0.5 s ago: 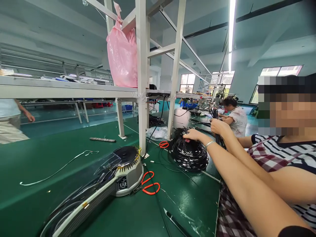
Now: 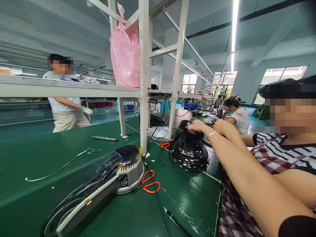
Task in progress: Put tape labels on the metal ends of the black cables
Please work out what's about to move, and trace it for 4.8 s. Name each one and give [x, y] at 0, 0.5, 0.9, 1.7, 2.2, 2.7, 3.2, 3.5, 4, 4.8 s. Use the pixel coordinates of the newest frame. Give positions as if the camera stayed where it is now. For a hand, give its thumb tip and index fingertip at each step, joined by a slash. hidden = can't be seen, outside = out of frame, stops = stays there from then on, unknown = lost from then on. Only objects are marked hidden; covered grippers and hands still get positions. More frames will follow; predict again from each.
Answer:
large bundle of black cables with white labels: [190, 145] [190, 157] [191, 193] outside hidden hidden hidden hidden hidden hidden
right hand: [187, 126]/[189, 126] [176, 177]/[176, 176] [203, 176]/[201, 170] [203, 179]/[196, 167] unknown

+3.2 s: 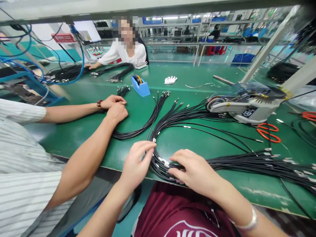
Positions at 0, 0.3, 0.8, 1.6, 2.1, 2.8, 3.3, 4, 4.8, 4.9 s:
small bunch of black cables: hidden hidden [175, 148] [173, 149] [166, 151] [167, 154] [168, 143] [171, 147] [177, 150] [176, 148]
left hand: [152, 149]/[156, 145] [147, 157]/[148, 147] [173, 145]/[175, 143] [158, 123]/[157, 118] [149, 162]/[153, 161] [153, 150]/[149, 150] [153, 142]/[151, 138] [153, 125]/[150, 121] [183, 153]/[181, 152] [179, 152]/[178, 152]
right hand: [174, 170]/[172, 166] [171, 158]/[167, 164] [179, 150]/[172, 152] [173, 154]/[169, 154] [163, 158]/[166, 163] [165, 156]/[167, 161] [166, 146]/[169, 156] [169, 152]/[169, 158] [176, 143]/[171, 147] [176, 146]/[170, 151]

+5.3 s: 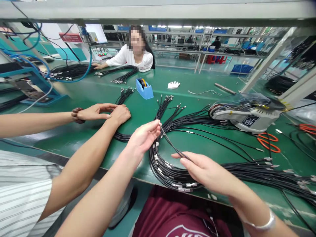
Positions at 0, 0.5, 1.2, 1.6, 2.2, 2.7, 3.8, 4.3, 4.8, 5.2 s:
small bunch of black cables: [179, 152] [193, 131] [185, 138] [186, 150] [180, 151] [178, 149] [174, 145] [186, 145] [192, 128] [187, 132]
left hand: [159, 123]/[159, 124] [157, 146]/[154, 149] [169, 149]/[168, 142] [177, 157]/[178, 154] [168, 145]/[169, 149] [166, 144]/[169, 146] [169, 144]/[173, 146] [163, 130]/[165, 132] [164, 140]/[162, 139] [167, 134]/[169, 130]
right hand: [183, 158]/[176, 161] [189, 138]/[184, 144] [176, 144]/[178, 150] [178, 158]/[180, 154] [171, 156]/[178, 165] [174, 155]/[178, 166] [166, 152]/[166, 140] [178, 152]/[175, 150] [187, 134]/[184, 134] [177, 140]/[180, 139]

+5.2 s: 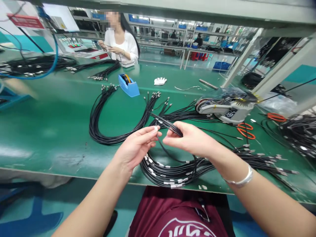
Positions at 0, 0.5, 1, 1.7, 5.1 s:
small bunch of black cables: [176, 130] [179, 134] [158, 158] [162, 148] hidden
left hand: [157, 134]/[158, 129] [140, 125]/[139, 124] [144, 163]/[147, 162] [152, 147]/[154, 147] unknown
right hand: [167, 139]/[170, 137] [170, 140]/[175, 148] [155, 164]/[158, 166] [153, 155]/[158, 162] unknown

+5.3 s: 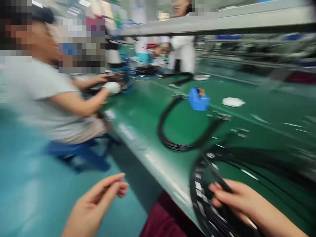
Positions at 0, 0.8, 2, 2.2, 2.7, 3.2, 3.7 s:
small bunch of black cables: hidden [256, 185] [229, 192] [232, 195] [242, 200] [266, 198] [267, 202]
left hand: [114, 183]/[115, 178] [217, 224]/[217, 215] [201, 174]/[197, 166] [201, 171]/[203, 166] [212, 164]/[203, 149] outside outside

